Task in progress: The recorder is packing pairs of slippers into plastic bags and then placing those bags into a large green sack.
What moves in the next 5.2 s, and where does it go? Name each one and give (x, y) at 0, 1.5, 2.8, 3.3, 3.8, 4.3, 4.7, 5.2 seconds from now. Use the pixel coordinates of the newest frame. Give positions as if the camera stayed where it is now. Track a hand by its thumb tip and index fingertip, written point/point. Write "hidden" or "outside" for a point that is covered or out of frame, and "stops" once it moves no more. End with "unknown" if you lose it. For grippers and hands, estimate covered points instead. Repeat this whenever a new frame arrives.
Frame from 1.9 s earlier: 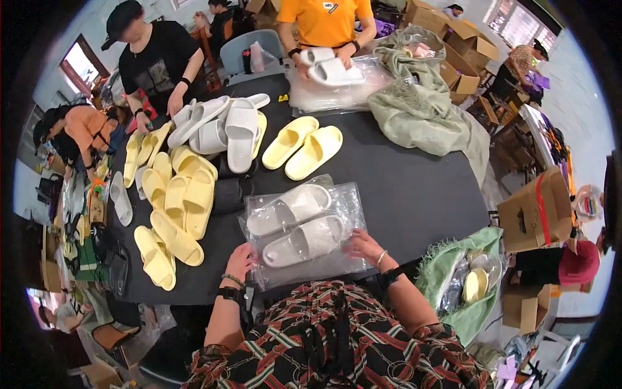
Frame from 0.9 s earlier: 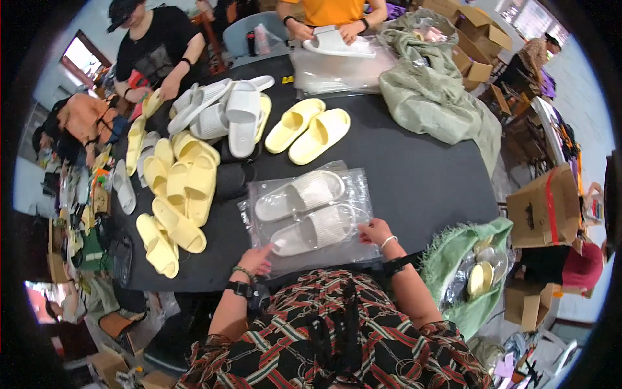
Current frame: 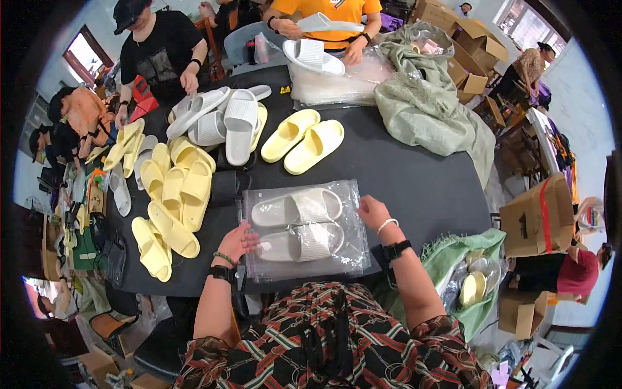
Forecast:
pair of light gray slippers: (297, 225) (304, 225) (309, 230) (237, 236) (289, 224) (300, 225) (254, 235) (224, 231)
left hand: (244, 222)/(251, 228) (257, 227)/(263, 225) (309, 238)/(314, 224) (237, 240)/(239, 233) (285, 233)/(286, 221) (298, 232)/(297, 228) (251, 244)/(250, 241) (219, 242)/(218, 240)
right hand: (356, 214)/(360, 203) (356, 250)/(351, 207) (350, 270)/(351, 223) (347, 268)/(348, 220) (349, 270)/(349, 225) (350, 271)/(351, 224) (350, 270)/(350, 222) (350, 268)/(353, 219)

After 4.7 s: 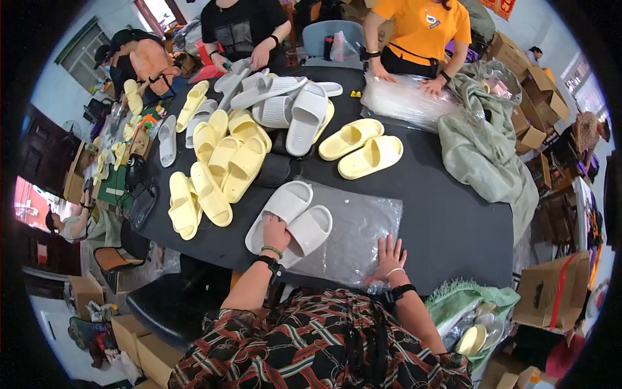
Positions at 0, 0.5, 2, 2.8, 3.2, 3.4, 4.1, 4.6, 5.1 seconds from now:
pair of light gray slippers: (290, 224) (270, 209) hidden hidden hidden hidden (184, 112) stops
pair of yellow slippers: hidden hidden hidden hidden (445, 309) (457, 328) (525, 294) (448, 258) (472, 256)
clear plastic bag: hidden hidden hidden hidden hidden (461, 333) (529, 298) (441, 264) (472, 267)
pair of white slippers: hidden hidden (449, 324) (449, 324) (456, 329) (454, 315) (443, 267) (432, 228) (446, 252)
clear plastic bag: hidden hidden (447, 325) (447, 325) (453, 330) (451, 316) (438, 266) (424, 224) (445, 256)
left hand: (284, 231)/(284, 228) (254, 220)/(254, 217) (315, 273)/(328, 242) (302, 243)/(317, 230) (304, 243)/(317, 232) (306, 257)/(323, 234) (314, 272)/(329, 242) (316, 274)/(331, 244) (321, 278)/(335, 246)
right hand: (368, 285)/(384, 239) (369, 283)/(387, 237) (424, 270)/(446, 258) (418, 308)/(441, 307) (431, 317)/(454, 317) (455, 340)/(464, 341) (517, 333)/(525, 330) (453, 287)/(453, 289) (488, 281)/(488, 276)

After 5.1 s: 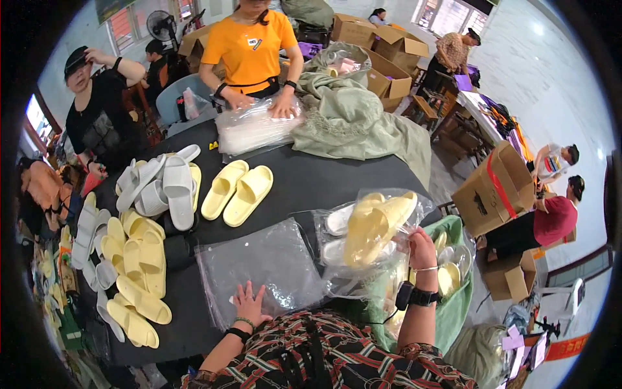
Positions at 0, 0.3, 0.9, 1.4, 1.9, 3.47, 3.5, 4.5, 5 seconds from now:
pair of yellow slippers: (377, 226) (330, 195) (262, 270) (260, 267) (269, 259) (252, 271) (252, 271) (266, 262) (179, 318)
clear plastic bag: (374, 238) (312, 239) (252, 285) (253, 284) (257, 274) (246, 285) (246, 285) (250, 277) (245, 281)
left hand: (271, 320)/(262, 287) (271, 319)/(263, 288) (273, 318)/(261, 290) (269, 316)/(257, 291) (258, 323)/(250, 296) (222, 279)/(233, 275) (219, 278)/(229, 272) (268, 267)/(263, 261) (185, 316)/(183, 317)
right hand: (411, 234)/(406, 231) (368, 236)/(364, 229) (306, 295)/(309, 300) (311, 284)/(313, 263) (317, 283)/(308, 273) (317, 280)/(300, 249) (317, 281)/(299, 249) (325, 284)/(305, 246) (319, 285)/(302, 246)

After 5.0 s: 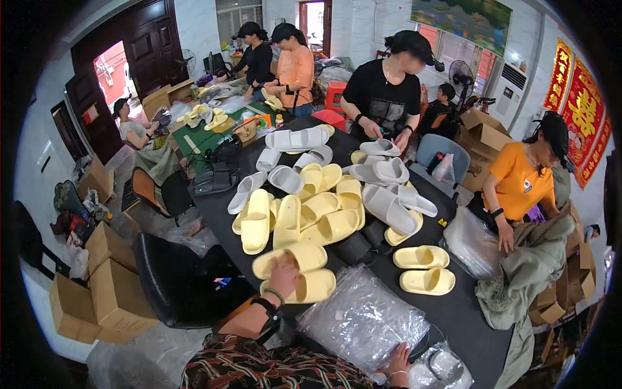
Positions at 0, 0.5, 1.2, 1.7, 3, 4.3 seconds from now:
pair of yellow slippers: (294, 273) (361, 278) (360, 307) (344, 298) (367, 312) (375, 338)
clear plastic bag: (362, 319) (376, 331) (376, 331) (376, 331) (361, 330) (367, 323)
left hand: (298, 278)/(295, 276) (358, 284)/(351, 282) (359, 312)/(358, 310) (343, 302)/(339, 299) (364, 319)/(362, 318) (378, 343)/(375, 341)
right hand: (374, 373)/(403, 344) (377, 366)/(403, 342) (369, 376)/(398, 352) (381, 344)/(402, 336) (381, 350)/(400, 337) (377, 370)/(392, 365)

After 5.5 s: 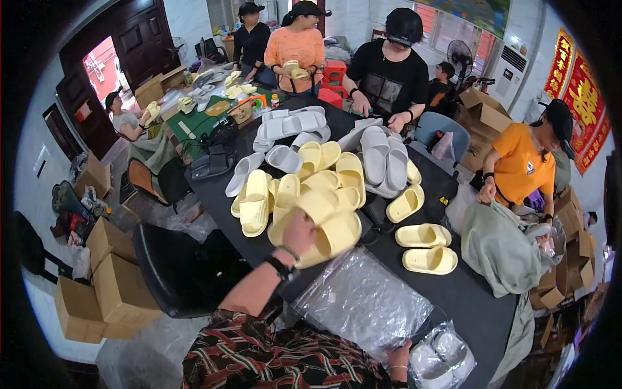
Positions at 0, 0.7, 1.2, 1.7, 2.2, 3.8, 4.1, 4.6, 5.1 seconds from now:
pair of yellow slippers: (317, 226) (277, 166) stops
pair of white slippers: (441, 360) (441, 360) (441, 360) (440, 358) (445, 360) (360, 310) (361, 310) (369, 306) (369, 302)
clear plastic bag: (441, 359) (441, 359) (441, 359) (439, 358) (448, 362) (358, 306) (362, 307) stops
left hand: (314, 230)/(312, 228) (355, 314)/(366, 296) (339, 329)/(357, 310) (341, 328)/(359, 309) (342, 331)/(359, 313) (336, 253)/(324, 261) (351, 253)/(351, 255) (347, 267)/(339, 259) (334, 250)/(330, 251)
right hand: (386, 351)/(406, 339) (384, 352)/(404, 342) (433, 352)/(447, 347) (439, 371)/(452, 366) (462, 373)/(468, 367) (384, 339)/(399, 333) (392, 338)/(408, 329) (413, 320)/(428, 320) (409, 318)/(430, 310)

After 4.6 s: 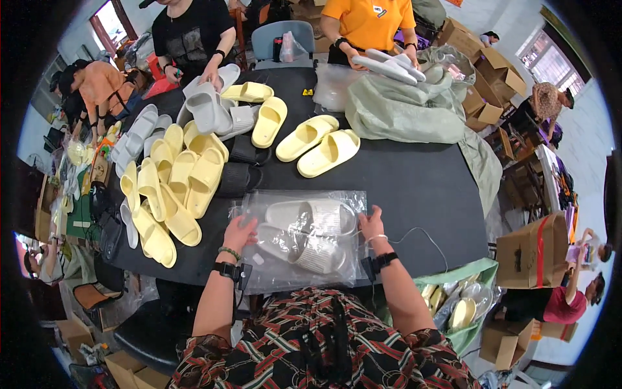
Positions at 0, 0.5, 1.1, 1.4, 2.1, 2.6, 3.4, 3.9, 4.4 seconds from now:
pair of white slippers: (307, 234) (301, 233) (296, 236) (296, 236) (302, 236) (272, 241) (232, 222) (309, 239) (259, 240)
clear plastic bag: (303, 239) (298, 238) (294, 242) (290, 243) (297, 242) (300, 241) stops
left hand: (254, 220)/(246, 217) (227, 218)/(231, 219) (240, 265)/(247, 264) (232, 249)/(242, 247) (293, 246)/(303, 227) (267, 245)/(269, 240) (218, 234)/(216, 226) (308, 238)/(309, 235) (255, 243)/(256, 240)
right hand: (358, 216)/(372, 205) (351, 218)/(365, 197) (353, 277)/(351, 233) (346, 272)/(346, 224) (349, 273)/(349, 228) unknown

